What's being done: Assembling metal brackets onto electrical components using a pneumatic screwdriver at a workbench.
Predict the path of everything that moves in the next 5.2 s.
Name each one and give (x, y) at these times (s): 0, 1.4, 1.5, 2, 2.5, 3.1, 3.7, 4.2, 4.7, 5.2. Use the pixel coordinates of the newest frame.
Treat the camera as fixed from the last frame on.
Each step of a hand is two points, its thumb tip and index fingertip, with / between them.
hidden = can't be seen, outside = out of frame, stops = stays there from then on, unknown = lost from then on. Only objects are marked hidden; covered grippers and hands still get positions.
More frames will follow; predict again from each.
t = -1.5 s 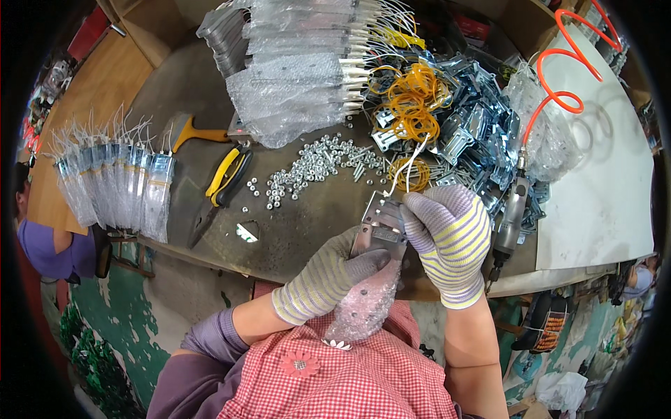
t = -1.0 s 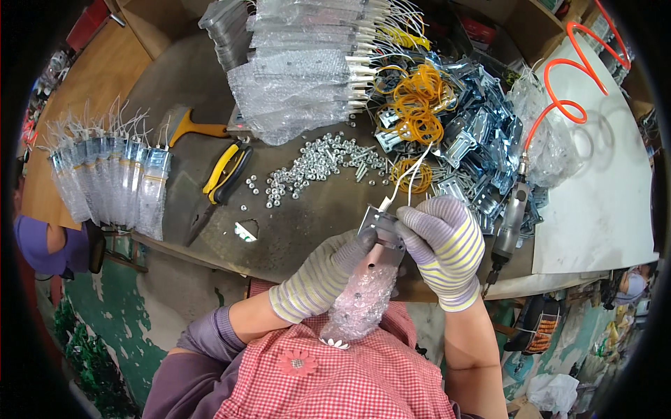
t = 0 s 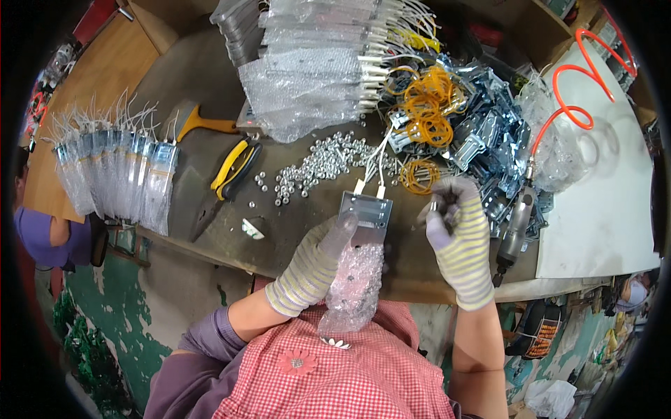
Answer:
bubble-wrapped metal heating element with white wires: (358, 262) (365, 274) (389, 258) (456, 255) (447, 257) (386, 267) (363, 272) (352, 276) (350, 287) (352, 286)
slotted metal bracket: (367, 211) (373, 207) (397, 194) hidden hidden hidden hidden hidden hidden (356, 216)
slotted metal bracket: hidden hidden hidden hidden (329, 145) (336, 179) (355, 210) (351, 213) (346, 219) (339, 220)
left hand: (352, 214)/(377, 231) (364, 233)/(373, 216) (390, 228)/(401, 213) (483, 150)/(474, 129) (328, 149)/(326, 135) (331, 177)/(323, 159) (335, 207)/(334, 191) (331, 213)/(329, 199) (335, 265)/(361, 235) (337, 261)/(359, 232)
right hand: (430, 213)/(437, 192) (374, 256)/(377, 205) (371, 267)/(400, 200) (471, 248)/(499, 219) (461, 249)/(485, 204) (400, 270)/(391, 208) (373, 287)/(370, 215) (365, 289)/(357, 219) (334, 295)/(368, 227) (512, 231)/(545, 204)

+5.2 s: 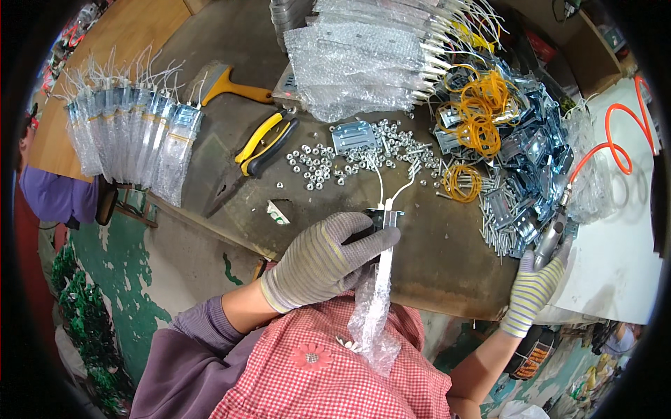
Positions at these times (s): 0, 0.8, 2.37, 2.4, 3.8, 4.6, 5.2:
pneumatic screwdriver with orange hose: (548, 244) (487, 251) (481, 248) stops
left hand: (365, 258)/(397, 233) (362, 250)/(386, 228) (351, 246)/(349, 231) (354, 248)/(353, 234) (395, 258)/(362, 246) (334, 256)/(340, 230) (349, 259)/(352, 236)
right hand: (535, 254)/(571, 235) (511, 242)/(510, 224) (506, 239)/(502, 219) (506, 240)/(502, 219) (507, 242)/(504, 212) (504, 239)/(497, 214) (501, 235)/(497, 214)

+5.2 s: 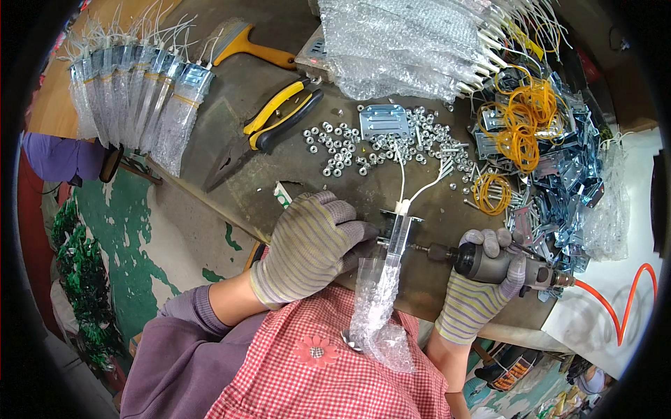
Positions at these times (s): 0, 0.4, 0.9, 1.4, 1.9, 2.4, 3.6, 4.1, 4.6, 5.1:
bubble-wrapped metal heating element with white wires: (384, 291) (383, 291) (381, 291) (373, 290) (366, 292) (375, 269) (422, 199) (395, 146) (398, 271) (346, 226)
pneumatic screwdriver with orange hose: (503, 267) (503, 267) (503, 264) (499, 261) (499, 260) (519, 266) (564, 272) stops
slotted metal bracket: (413, 221) (412, 221) (410, 218) (402, 217) (398, 211) hidden hidden hidden hidden hidden
slotted metal bracket: (388, 218) (386, 216) (384, 214) (378, 214) (374, 208) (364, 218) (345, 269) (295, 231) (335, 245) (336, 186)
yellow rubber band: hidden hidden hidden hidden hidden hidden hidden (383, 284) (372, 293) (326, 259)
left hand: (358, 255)/(366, 231) (356, 248)/(357, 232) (355, 251)/(358, 235) (353, 250)/(353, 234) (390, 268)/(366, 234) (370, 305)/(393, 306) (356, 231)/(395, 193) (309, 166)/(368, 186) (361, 238)/(366, 200) (340, 257)/(365, 177)
right hand: (522, 261)/(522, 236) (522, 259)/(521, 234) (517, 258)/(520, 233) (520, 256)/(518, 213) (509, 250)/(510, 222) (543, 266)/(528, 233) (434, 232)/(440, 225) (484, 358)/(483, 274) (450, 262)/(478, 228) (375, 223)/(363, 221)

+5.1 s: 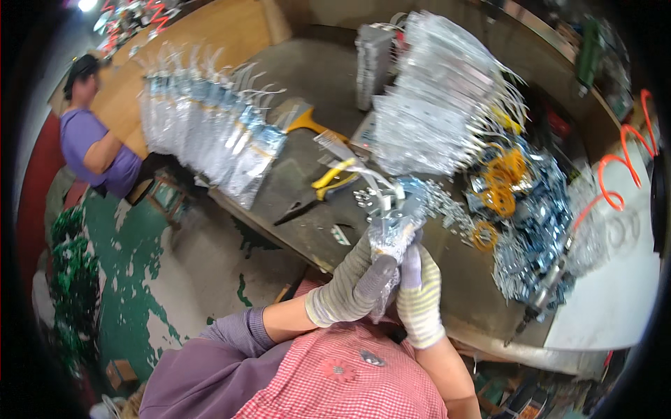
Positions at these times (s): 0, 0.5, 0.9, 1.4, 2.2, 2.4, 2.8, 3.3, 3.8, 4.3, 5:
bubble-wrapped metal heating element with white wires: (390, 246) (257, 152) (253, 159) stops
bubble-wrapped metal heating element with white wires: (421, 124) (421, 124) (421, 124) (417, 132) (417, 262) (438, 256) (424, 290) (427, 297) (420, 298) (420, 292) (418, 290)
slotted metal bracket: (388, 218) (267, 133) (271, 132) (277, 130) stops
slotted metal bracket: hidden hidden hidden hidden hidden hidden (528, 225) (455, 260) (444, 264) (441, 251) (438, 246)
yellow rubber band: (386, 255) (336, 205) (302, 172) (270, 140) stops
yellow rubber band: hidden hidden hidden (482, 145) (436, 191) stops
left hand: (390, 260)/(401, 218) (267, 156)/(253, 125) (310, 147)/(298, 109) (399, 146)/(405, 110) (424, 286)/(430, 255) (452, 276)/(467, 249) (450, 283)/(450, 263) (447, 300)/(447, 282) (434, 264)/(437, 279) (430, 251)/(437, 278) (425, 246)/(438, 271)
right hand: (407, 248)/(395, 253) (426, 272)/(424, 266) (423, 273)/(422, 267) (426, 270)/(422, 266) (426, 283)/(432, 264) (473, 258)/(482, 241) (529, 241)/(538, 227) (471, 271)/(477, 256) (501, 271)/(505, 262) (491, 256)/(490, 241) (463, 232)/(463, 225)

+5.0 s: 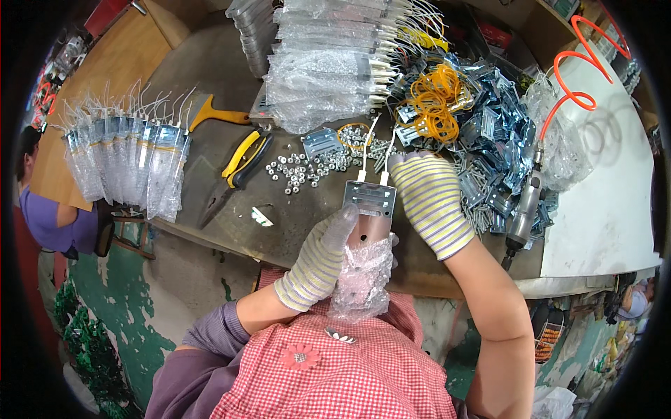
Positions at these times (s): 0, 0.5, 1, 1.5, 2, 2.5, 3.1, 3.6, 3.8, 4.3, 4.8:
bubble-wrapped metal heating element with white wires: (364, 253) (367, 254) (366, 252) (368, 265) (370, 257) (379, 256) (365, 271) (353, 276) (348, 277) (351, 279) (346, 279)
pneumatic screwdriver with orange hose: (525, 213) (525, 213) (525, 213) (525, 213) (525, 213) (525, 213) (525, 213) (525, 213) (525, 213) (531, 206) (477, 227)
slotted metal bracket: (321, 142) (321, 142) (321, 142) (321, 142) (321, 142) (339, 162) (349, 208) (349, 202) (339, 205) stops
slotted metal bracket: (369, 199) (374, 201) (372, 198) (382, 202) (383, 187) hidden hidden hidden (358, 204) (361, 205) (354, 204)
small silver screw: hidden (395, 212) (405, 215) (379, 214) (366, 205) hidden hidden hidden hidden hidden hidden
left hand: (349, 205)/(381, 226) (358, 213)/(375, 220) (359, 217)/(379, 213) (371, 234)/(384, 216) (396, 248)/(398, 227) (323, 163)/(312, 159) (340, 216)/(330, 195) (346, 235)/(353, 209) (337, 253)/(357, 216) (337, 248)/(359, 221) (334, 235)/(348, 213)
right hand: (403, 173)/(400, 165) (399, 214)/(409, 204) (402, 219)/(406, 206) (377, 222)/(385, 212) (360, 260)/(383, 189) (393, 253)/(384, 195) (368, 280)/(352, 231) (347, 292)/(362, 218) (334, 284)/(361, 222) (520, 215)/(554, 195) (503, 221)/(491, 188)

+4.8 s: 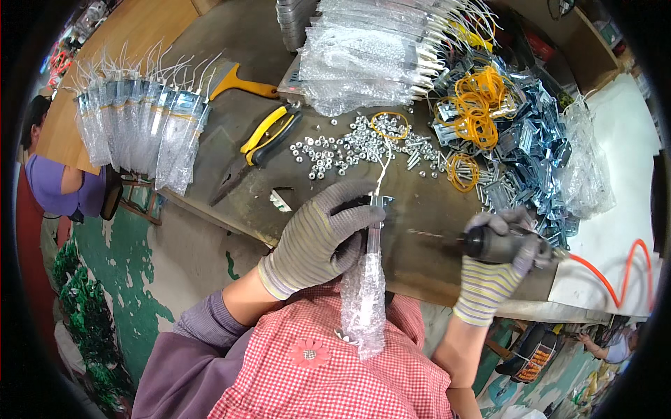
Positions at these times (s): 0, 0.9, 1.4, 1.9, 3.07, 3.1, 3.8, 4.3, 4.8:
pneumatic screwdriver with orange hose: (505, 246) (485, 238) stops
slotted metal bracket: (386, 200) (391, 204) (390, 204) (391, 204) (390, 205) (390, 205) (392, 209) stops
left hand: (359, 230)/(379, 209) (363, 242)/(383, 218) (363, 230)/(381, 215) (342, 202)/(355, 183) (354, 240)/(353, 223) (354, 240)/(354, 223) (379, 253)/(355, 234) (388, 255)/(352, 237) (394, 256)/(356, 237)
right hand: (531, 245)/(525, 207) (515, 231)/(505, 207) (513, 229)/(503, 206) (508, 227)/(499, 204) (508, 226)/(499, 204) (508, 226)/(499, 204) (507, 228)/(500, 195) (510, 234)/(503, 202) (510, 235)/(503, 205)

